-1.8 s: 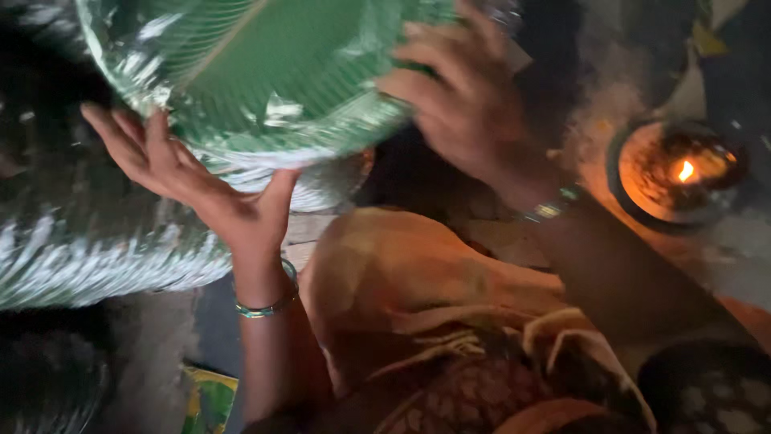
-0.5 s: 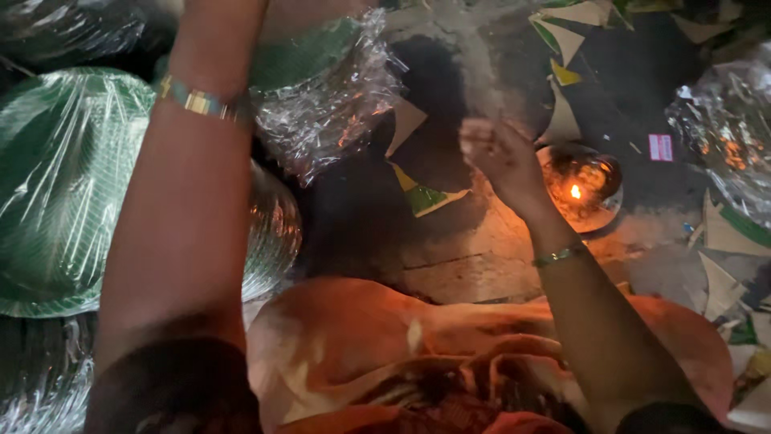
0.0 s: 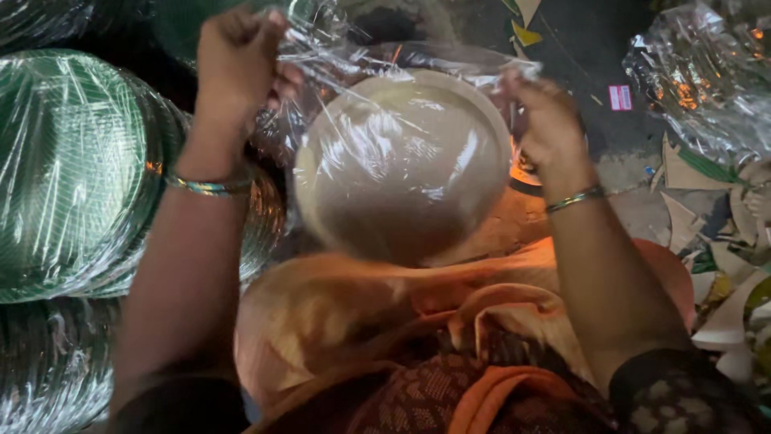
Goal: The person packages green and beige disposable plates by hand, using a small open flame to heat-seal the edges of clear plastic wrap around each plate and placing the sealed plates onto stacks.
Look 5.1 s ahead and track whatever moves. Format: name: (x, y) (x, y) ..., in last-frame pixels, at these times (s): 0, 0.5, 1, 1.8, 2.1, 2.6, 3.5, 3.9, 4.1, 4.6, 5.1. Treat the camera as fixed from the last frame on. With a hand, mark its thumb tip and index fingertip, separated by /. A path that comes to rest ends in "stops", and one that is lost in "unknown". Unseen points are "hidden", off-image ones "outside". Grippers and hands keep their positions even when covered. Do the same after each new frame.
plastic-wrapped green and beige plate pack: (401, 166) (420, 130) (427, 138) (529, 241) (442, 92) (479, 170) (484, 186) (470, 204) (477, 192) (485, 183) (459, 177)
left hand: (276, 15)/(285, 37) (336, 215)/(328, 218) (388, 189)/(384, 197) (338, 102)/(334, 93) (360, 74)/(368, 54) (457, 97)/(455, 92) (441, 118)/(447, 113) (396, 110)/(415, 125) (381, 132)/(395, 151) (438, 176)/(415, 174) (409, 156)/(400, 149)
right hand: (514, 76)/(507, 77) (501, 205)/(508, 201) (474, 196)/(481, 207) (553, 168)/(543, 162) (518, 123)/(510, 133) (552, 138)/(552, 134) (481, 152)/(479, 132) (447, 147)/(449, 144) (514, 138)/(517, 130) (559, 147)/(557, 152) (535, 159)/(538, 156)

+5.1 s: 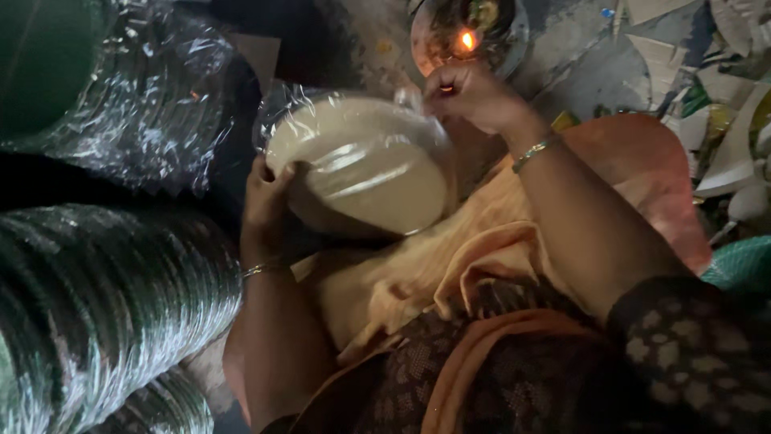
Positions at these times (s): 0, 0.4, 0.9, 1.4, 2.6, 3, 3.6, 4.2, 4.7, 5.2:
plastic-wrapped green and beige plate pack: (359, 163) (329, 152) (332, 127) (332, 214) (399, 123) (363, 153) (396, 133) (353, 130) outside outside
left hand: (295, 167)/(289, 157) (301, 199)/(271, 179) (303, 218)/(294, 209) (151, 269)/(152, 263) (309, 112)/(308, 106) (282, 110)/(279, 112) (313, 119)/(312, 123) (297, 141)/(265, 120) outside outside
right hand: (426, 107)/(428, 101) (423, 77)/(414, 76) (425, 140)/(434, 141) (433, 122)/(444, 128) (459, 45)/(473, 40) (399, 98)/(389, 97) (436, 47)/(436, 49) (434, 64)/(429, 59) (78, 231)/(29, 252) (8, 285)/outside

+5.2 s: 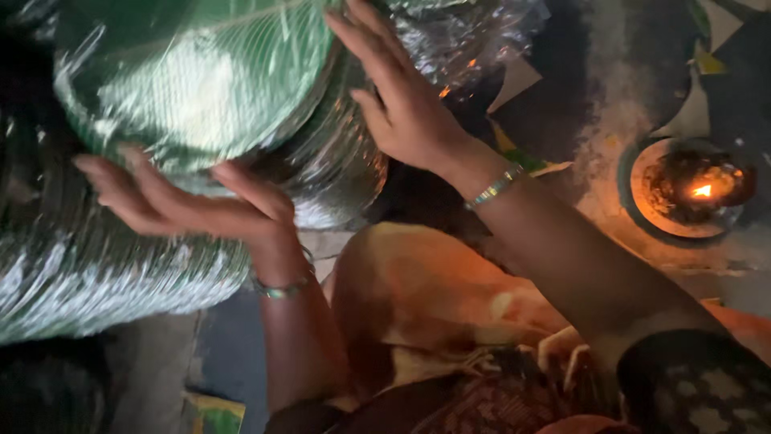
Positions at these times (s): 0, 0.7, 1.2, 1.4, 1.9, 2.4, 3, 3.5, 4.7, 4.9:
plastic-wrapped green and beige plate pack: (199, 66) (207, 85) (207, 85) (207, 85) (207, 85) (207, 85) (207, 85) (207, 85) hidden hidden
plastic-wrapped green and beige plate pack: hidden outside (497, 132) (535, 195) (542, 160) (551, 158) (605, 269) (631, 84) (601, 204) (608, 225)
left hand: (239, 151)/(162, 137) outside unknown
right hand: (362, 88)/(344, 29) (614, 180)/(613, 164) (658, 155)/(649, 135) (715, 140)/(701, 138) (614, 262)/(615, 259) (569, 235)/(573, 224) (753, 291)/(749, 275) (687, 177)/(680, 179) (685, 209)/(700, 195) (657, 199)/(638, 195)

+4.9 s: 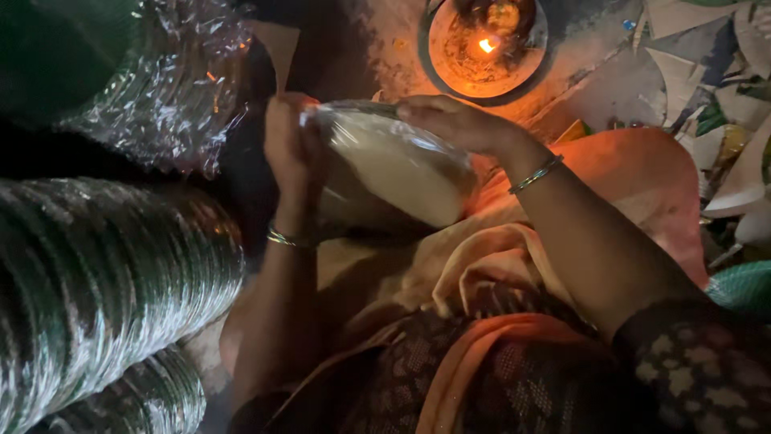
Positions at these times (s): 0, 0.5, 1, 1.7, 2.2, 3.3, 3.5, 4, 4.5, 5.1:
plastic-wrapped green and beige plate pack: (388, 166) (401, 196) (415, 144) (373, 173) (351, 123) (297, 60) (336, 146) (431, 136) (404, 147) (391, 190)
left hand: (305, 111)/(310, 106) (251, 142)/(276, 139) (364, 167)/(337, 168) (314, 181)/(287, 147) (334, 211)/(308, 169) (200, 113)/(208, 119) (232, 131)/(226, 109) (346, 107)/(345, 105) (311, 114)/(312, 114) (362, 110)/(363, 93)
right hand: (401, 117)/(393, 119) (332, 153)/(330, 144) (490, 63)/(488, 68) (441, 126)/(447, 118) (430, 132)/(435, 131) (426, 92)/(427, 106) (442, 75)/(440, 84) (496, 62)/(503, 54) (472, 81)/(482, 67) (402, 124)/(403, 116)

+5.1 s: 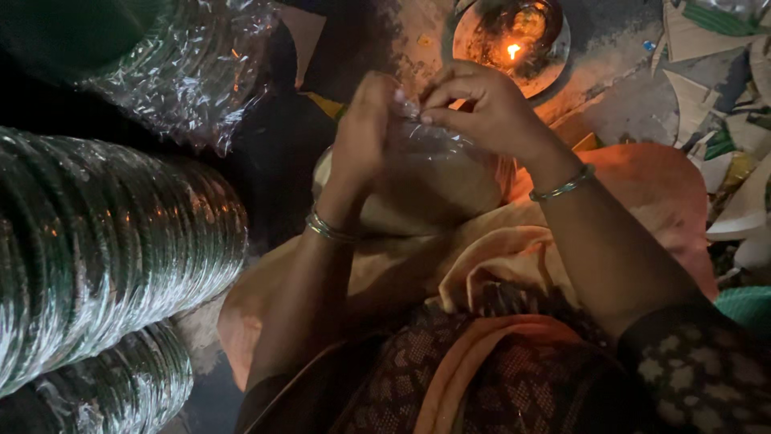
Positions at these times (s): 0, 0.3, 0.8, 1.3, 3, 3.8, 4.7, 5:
plastic-wrapped green and beige plate pack: (416, 175) (437, 139) (401, 122) outside outside stops
plastic-wrapped green and beige plate pack: (82, 31) (82, 31) (82, 31) hidden (103, 44) outside (360, 192) (322, 134)
left hand: (391, 100)/(393, 84) (363, 125)/(348, 121) (341, 124)/(314, 97) (59, 323)/outside outside outside (220, 180)/(228, 192) (173, 115)/(182, 123)
right hand: (427, 119)/(428, 112) (489, 62)/(491, 64) (486, 78)/(482, 73) (118, 170)/(76, 189) (343, 135)/(329, 111) (373, 147)/(360, 114) (450, 123)/(429, 106) (460, 54)/(454, 62)

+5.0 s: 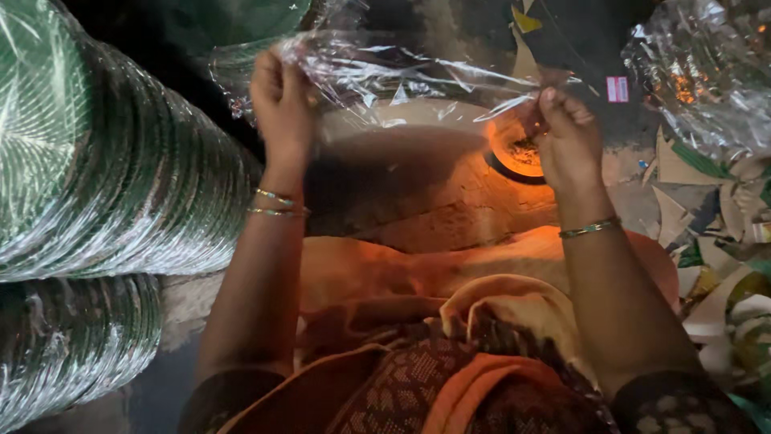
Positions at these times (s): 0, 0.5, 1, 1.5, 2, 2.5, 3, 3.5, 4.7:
plastic-wrapped green and beige plate pack: (404, 127) (414, 116) (422, 113) (452, 196) (433, 38) (456, 159) (474, 165) (467, 182) (469, 180)
left hand: (295, 65)/(299, 74) (332, 175)/(317, 187) (376, 165)/(378, 169) (346, 190)/(344, 182) (353, 57)/(349, 57) (426, 87)/(424, 84) (459, 82)/(457, 81) (437, 122)/(439, 113) (419, 171)/(396, 163)
right hand: (547, 96)/(539, 101) (491, 171)/(512, 159) (468, 172)/(469, 181) (592, 197)/(586, 192) (514, 117)/(507, 126) (530, 130)/(530, 125) (551, 140)/(563, 140) (471, 141)/(468, 133) (548, 139)/(548, 142)

